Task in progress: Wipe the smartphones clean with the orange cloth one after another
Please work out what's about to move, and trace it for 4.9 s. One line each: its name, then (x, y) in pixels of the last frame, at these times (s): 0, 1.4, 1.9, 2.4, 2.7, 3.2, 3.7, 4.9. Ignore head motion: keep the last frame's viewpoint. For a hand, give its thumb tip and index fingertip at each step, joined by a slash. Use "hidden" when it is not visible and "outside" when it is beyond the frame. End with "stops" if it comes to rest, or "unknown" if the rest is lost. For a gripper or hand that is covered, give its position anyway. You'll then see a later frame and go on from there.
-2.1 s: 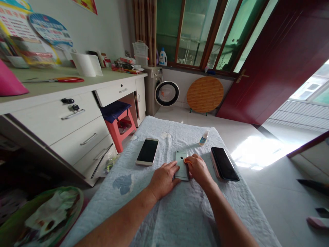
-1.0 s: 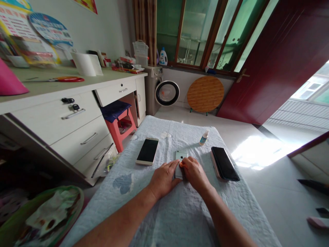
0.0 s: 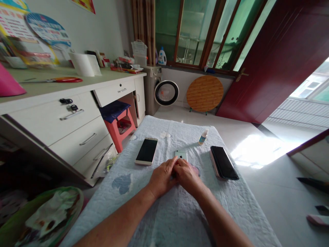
orange cloth: hidden (177, 178) (179, 183) (189, 183) (191, 179) (187, 166) (189, 184) (183, 156)
left hand: (176, 178)/(179, 157) (174, 180)/(180, 167) stops
right hand: (175, 172)/(171, 174) (178, 177)/(172, 183) (182, 182)/(177, 187) (193, 183)/(185, 187) (193, 179)/(188, 183) (188, 166)/(187, 169) (187, 181)/(183, 182) (186, 155)/(184, 159)

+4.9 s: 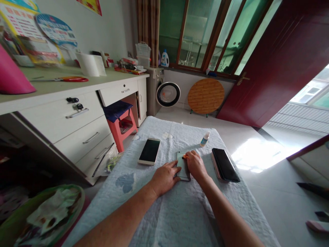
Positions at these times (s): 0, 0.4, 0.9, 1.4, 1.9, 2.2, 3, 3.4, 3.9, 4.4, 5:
orange cloth: (185, 157) (185, 152) (178, 150) (176, 151) (183, 157) (182, 163) (186, 173) (185, 160) (181, 155) (176, 157) (176, 154)
left hand: (180, 179)/(182, 169) (180, 179)/(182, 170) (180, 179)/(181, 169) (180, 179)/(182, 168) (180, 179)/(182, 168) (179, 179)/(179, 163) (180, 179)/(181, 169) (180, 178)/(182, 171) (181, 178)/(185, 177) stops
right hand: (187, 157)/(185, 160) (187, 151)/(185, 153) (181, 150)/(177, 151) (178, 151)/(174, 152) (185, 154)/(182, 156) (184, 163)/(180, 166) (188, 173)/(185, 175) (187, 160)/(185, 162) (183, 155)/(180, 156) (178, 156)/(175, 159) (177, 154)/(175, 156)

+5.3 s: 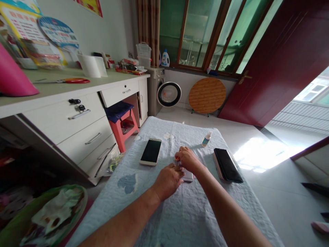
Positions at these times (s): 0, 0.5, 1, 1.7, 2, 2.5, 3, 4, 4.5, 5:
orange cloth: (178, 153) (179, 150) (189, 154) (190, 177) (185, 181) (190, 183) (198, 180) (205, 165) (214, 171) (214, 171)
left hand: (183, 181)/(187, 176) (184, 181)/(187, 177) (184, 180)/(186, 179) (182, 179)/(184, 176) (179, 174)/(186, 171) (176, 173)/(185, 168) (174, 175)/(185, 169) (182, 181)/(181, 169) (183, 181)/(183, 170) (184, 182)/(183, 170)
right hand: (178, 159)/(177, 161) (181, 151)/(179, 152) (191, 154)/(188, 154) (191, 176)/(186, 178) (183, 178)/(181, 182) (187, 179)/(186, 183) (196, 179)/(193, 183) (198, 167)/(194, 163) (190, 171)/(189, 172) (191, 166)/(190, 162)

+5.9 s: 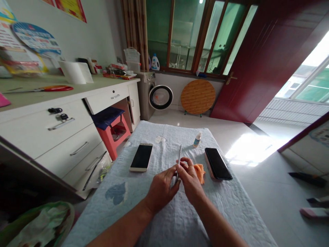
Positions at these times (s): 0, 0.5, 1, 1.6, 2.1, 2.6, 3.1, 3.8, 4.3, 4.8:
orange cloth: (199, 172) (199, 172) (199, 172) (199, 172) (199, 172) (193, 168) (191, 167) (184, 170) (183, 168) (179, 165)
silver iPhone with black front: (179, 163) (210, 152) (214, 161) (214, 160) (218, 163) stops
gold smartphone with black screen: (141, 157) (141, 157) (141, 157) (141, 157) (142, 154) (143, 157) (143, 156) (166, 166) (168, 168) (175, 174)
left hand: (179, 180)/(181, 168) (174, 178)/(180, 168) (173, 177)/(180, 169) (170, 173)/(176, 165) (156, 159)/(150, 147) (149, 161)/(140, 150) (147, 161)/(137, 149) (167, 174)/(164, 159) (174, 179)/(166, 162) (176, 197)/(174, 168)
right hand: (179, 166)/(180, 162) (206, 157)/(212, 148) (214, 162)/(219, 154) (211, 161)/(216, 155) (202, 159)/(202, 151) (194, 170)/(193, 161) (193, 167)/(192, 170) (183, 173)/(184, 174) (181, 166)/(181, 169) (181, 167)/(176, 166)

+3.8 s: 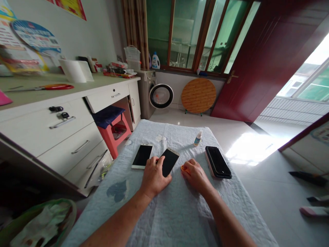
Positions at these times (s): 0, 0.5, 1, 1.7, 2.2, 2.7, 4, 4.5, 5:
orange cloth: (185, 169) (184, 166) (180, 163) (178, 173) (181, 160) (184, 159) (182, 156) (178, 155) (179, 155)
gold smartphone with black screen: (167, 164) (168, 167) (176, 172) (175, 171) stops
left hand: (168, 173)/(164, 157) (175, 178)/(167, 160) (177, 195)/(174, 167) (177, 191)/(174, 166) (175, 190)/(173, 166) (179, 190)/(174, 167) (177, 188)/(174, 166) stops
right hand: (184, 171)/(184, 173) (182, 165)/(181, 168) (182, 166)/(176, 165) (180, 175)/(173, 176) (183, 162)/(179, 163) (184, 158)/(183, 160) (184, 158)/(180, 157) (180, 157)/(176, 157) (180, 157)/(177, 158)

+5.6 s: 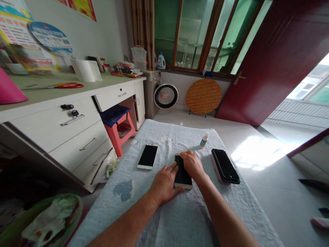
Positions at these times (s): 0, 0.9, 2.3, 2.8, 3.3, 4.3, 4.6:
orange cloth: (181, 156) (178, 158) (176, 154) (185, 155) (185, 155) (189, 157) (186, 156)
right hand: (184, 157)/(181, 159) (180, 157)/(178, 157) (177, 155)/(175, 156) (187, 156)/(185, 157) (186, 156)/(185, 157) (191, 159)/(189, 158) (187, 156)/(185, 157)

